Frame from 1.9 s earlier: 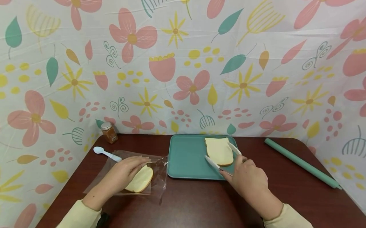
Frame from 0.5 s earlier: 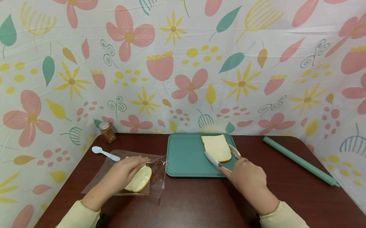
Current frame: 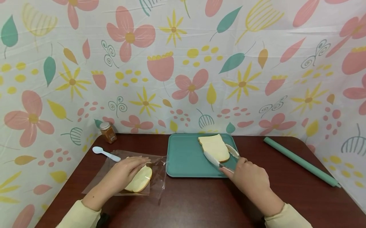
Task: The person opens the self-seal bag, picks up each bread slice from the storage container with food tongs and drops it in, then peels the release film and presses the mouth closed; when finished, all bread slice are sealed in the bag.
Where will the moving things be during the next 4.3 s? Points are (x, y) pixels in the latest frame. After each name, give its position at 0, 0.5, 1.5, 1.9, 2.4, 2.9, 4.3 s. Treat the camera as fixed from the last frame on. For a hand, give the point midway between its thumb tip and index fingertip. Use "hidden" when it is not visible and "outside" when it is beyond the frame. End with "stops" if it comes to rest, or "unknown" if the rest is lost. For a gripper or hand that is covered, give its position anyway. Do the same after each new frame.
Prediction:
white-tipped metal food tongs: (234, 166) (234, 166) (230, 173) (229, 178) (228, 183) (223, 185) (200, 175)
bread slice: (214, 148) (210, 148) (195, 153) (187, 160) (182, 173) (177, 179) (160, 176)
right hand: (239, 172) (238, 172) (234, 178) (227, 177) (224, 183) (219, 186) (199, 177)

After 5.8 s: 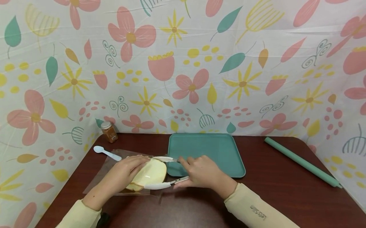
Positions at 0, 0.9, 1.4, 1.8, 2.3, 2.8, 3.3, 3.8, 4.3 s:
white-tipped metal food tongs: (184, 170) (181, 172) (174, 170) (170, 169) (168, 169) (170, 170) (173, 169) (178, 172) (191, 175)
bread slice: (149, 173) (146, 174) (141, 174) (137, 173) stops
right hand: (183, 173) (180, 175) (174, 174) (169, 172) (168, 172) (170, 173) (172, 172) (178, 175) (189, 177)

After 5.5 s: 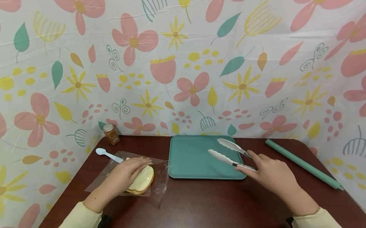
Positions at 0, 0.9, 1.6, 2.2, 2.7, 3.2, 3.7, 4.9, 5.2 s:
white-tipped metal food tongs: (250, 162) (277, 164) (280, 168) (280, 174) (280, 175) (277, 177) stops
left hand: (154, 164) (154, 164) (154, 165) (155, 165) (154, 165) (154, 165) (155, 166) (169, 148) (173, 150)
right hand: (247, 162) (277, 164) (281, 169) (282, 175) (282, 177) (281, 180) unknown

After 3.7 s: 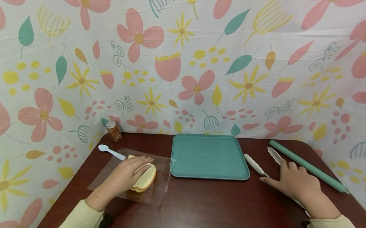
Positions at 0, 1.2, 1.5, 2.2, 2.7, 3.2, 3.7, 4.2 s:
left hand: (157, 164) (172, 147) (176, 149) (177, 159) (177, 159) (178, 160) (178, 159) (176, 158)

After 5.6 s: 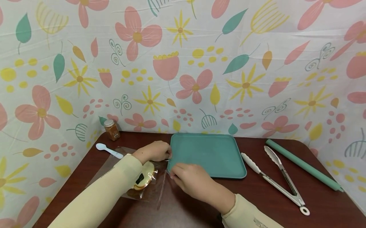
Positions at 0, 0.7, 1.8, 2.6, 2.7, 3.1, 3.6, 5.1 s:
thin clear release film strip: (163, 187) (161, 193) (161, 211) (158, 217) (158, 218) (157, 223) hidden (228, 216)
right hand: (179, 178) (179, 191) (175, 222) outside outside outside outside (229, 185)

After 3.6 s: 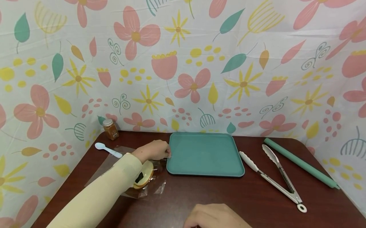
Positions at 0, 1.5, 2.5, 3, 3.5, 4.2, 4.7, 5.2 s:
bread slice: (141, 172) (141, 172) (141, 172) (141, 172) (141, 172) (139, 171) (141, 169) (155, 171)
bread slice: hidden (138, 186) (138, 186) (138, 186) (138, 186) (138, 187) (142, 184) (164, 182)
clear self-seal plastic bag: (133, 174) (134, 174) (133, 173) (133, 174) (134, 174) (133, 173) (135, 173) (153, 178)
left hand: (176, 157) (172, 156) (167, 156) (167, 157) (168, 157) (166, 155) (163, 149) (159, 140)
right hand: outside (227, 183) (148, 214) (142, 210) (145, 202) (146, 205) (160, 192) (185, 169)

